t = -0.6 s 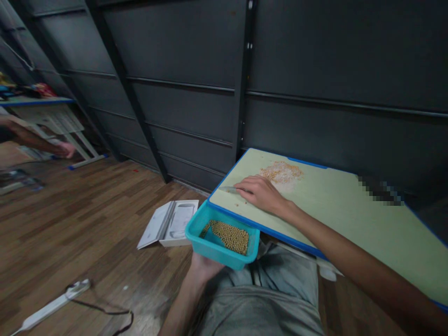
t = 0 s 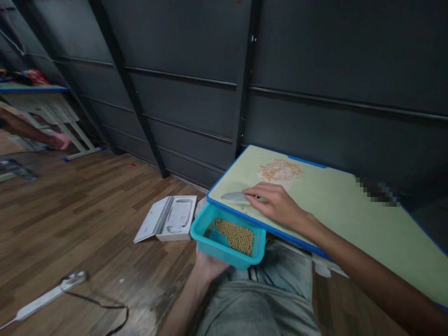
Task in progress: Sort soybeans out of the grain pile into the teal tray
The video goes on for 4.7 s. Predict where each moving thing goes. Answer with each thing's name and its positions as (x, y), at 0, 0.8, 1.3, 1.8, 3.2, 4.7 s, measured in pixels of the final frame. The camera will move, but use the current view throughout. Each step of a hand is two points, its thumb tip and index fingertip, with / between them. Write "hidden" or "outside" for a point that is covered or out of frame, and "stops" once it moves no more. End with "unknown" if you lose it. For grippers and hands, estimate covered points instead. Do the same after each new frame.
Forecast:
teal plastic tray of soybeans: (225, 235) (232, 238) (232, 238) (231, 239) (232, 241) (238, 243)
clear plastic protractor: (236, 197) (246, 187) (244, 198) (244, 200) (254, 192) (265, 175)
right hand: (248, 197)/(241, 195) (255, 189)/(248, 186) (253, 201)/(247, 199) (256, 202)/(248, 200) (265, 194)/(261, 195) (271, 178)/(270, 180)

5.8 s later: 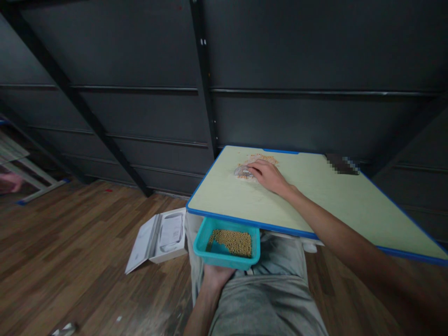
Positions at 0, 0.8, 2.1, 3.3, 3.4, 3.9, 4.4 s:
clear plastic protractor: (244, 172) (240, 175) (234, 181) (227, 191) (227, 192) (226, 196) (222, 208)
right hand: (249, 170)/(244, 169) (246, 173)/(240, 172) (240, 180)/(235, 180) (234, 189)/(228, 188) (234, 190)/(228, 189) (235, 198)/(230, 197) (232, 207)/(227, 208)

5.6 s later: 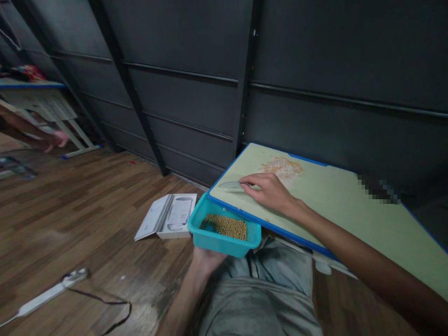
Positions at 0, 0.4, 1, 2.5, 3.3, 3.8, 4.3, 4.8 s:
teal plastic tray of soybeans: (224, 227) (237, 235) (248, 242) (238, 237) (238, 237) (238, 238) (231, 233) (221, 227)
clear plastic protractor: (232, 186) (265, 201) (261, 214) (270, 176) (261, 180) (249, 198) (251, 188) (237, 156)
left hand: (211, 221)/(225, 212) (222, 225)/(239, 218) (234, 230)/(246, 221) (225, 232)/(235, 223) (228, 232)/(236, 223) (224, 229)/(233, 220) (218, 226)/(230, 217) (209, 222)/(221, 215)
right hand: (243, 186)/(238, 186) (276, 205)/(270, 204) (272, 217)/(265, 216) (276, 174)/(272, 173) (269, 182)/(265, 181) (259, 200)/(255, 200) (260, 190)/(257, 189) (244, 156)/(241, 156)

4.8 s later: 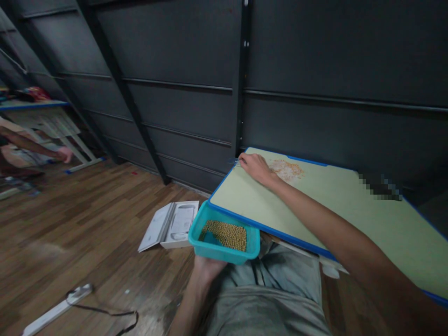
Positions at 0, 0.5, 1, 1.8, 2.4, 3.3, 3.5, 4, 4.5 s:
teal plastic tray of soybeans: (224, 234) (225, 233) (226, 234) (238, 245) (238, 245) (226, 247) (228, 249) (235, 251) (236, 250)
clear plastic protractor: (236, 161) (232, 188) (243, 179) (311, 161) (314, 171) (311, 163) (299, 155) (283, 155) (293, 159)
left hand: (211, 230)/(224, 222) (210, 226)/(226, 217) (213, 230)/(227, 220) (226, 239)/(236, 230) (226, 237)/(236, 229) (213, 243)/(222, 239) (216, 245)/(223, 240) (221, 244)/(232, 239) (224, 245)/(232, 237)
right hand: (243, 161)/(240, 161) (240, 186)/(236, 185) (255, 179)/(250, 178) (318, 164)/(315, 162) (319, 171)/(317, 169) (316, 164)/(314, 163) (306, 157)/(304, 156) (288, 156)/(282, 156) (298, 160)/(290, 160)

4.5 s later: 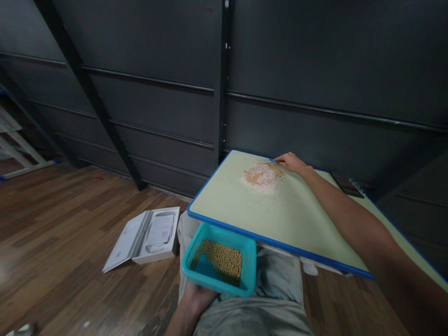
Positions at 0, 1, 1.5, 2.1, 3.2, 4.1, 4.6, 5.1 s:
teal plastic tray of soybeans: (219, 259) (220, 258) (228, 257) (241, 259) (238, 258) stops
clear plastic protractor: (274, 162) (286, 171) (297, 173) (291, 163) (292, 180) (287, 182) (289, 185) (289, 187)
left hand: (207, 255)/(215, 245) (206, 255)/(215, 242) (216, 250)/(226, 242) (229, 251)/(240, 241) (226, 247)/(240, 245) (229, 247)/(239, 246) stops
right hand: (279, 163)/(271, 163) (291, 172)/(286, 172) (303, 172)/(300, 174) (297, 165)/(293, 165) (298, 181)/(295, 185) (294, 182)/(290, 184) (295, 186)/(292, 188) (296, 186)/(293, 189)

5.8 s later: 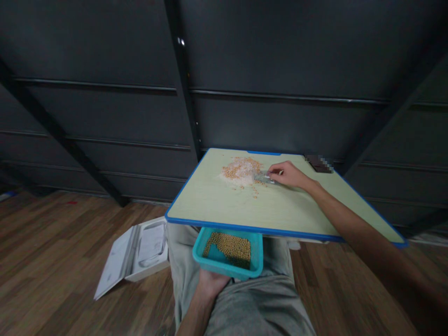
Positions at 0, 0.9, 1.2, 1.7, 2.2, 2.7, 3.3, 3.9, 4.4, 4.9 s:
teal plastic tray of soybeans: (228, 251) (228, 252) (228, 252) (228, 251) (228, 252) (229, 252) (229, 251) (229, 252) (235, 253) (242, 254)
clear plastic protractor: (264, 177) (267, 180) (265, 180) (262, 179) (261, 179) (259, 181) (258, 182) (257, 183) (256, 186) (248, 210)
left hand: (218, 245)/(227, 241) (220, 244)/(226, 243) (221, 245)/(225, 243) (222, 246)/(226, 243) (222, 246)/(226, 241) (221, 246)/(227, 240) (222, 246)/(226, 243) (222, 244)/(229, 238) (224, 239)/(235, 237) (230, 240)/(240, 231)
right hand: (271, 176)/(269, 180) (272, 180)/(273, 182) (271, 179)/(272, 182) (269, 179)/(268, 182) (268, 178)/(266, 181) (266, 179)/(264, 183) (264, 181)/(263, 185) (263, 183)/(263, 187) (261, 186)/(261, 190) (254, 207)/(251, 209)

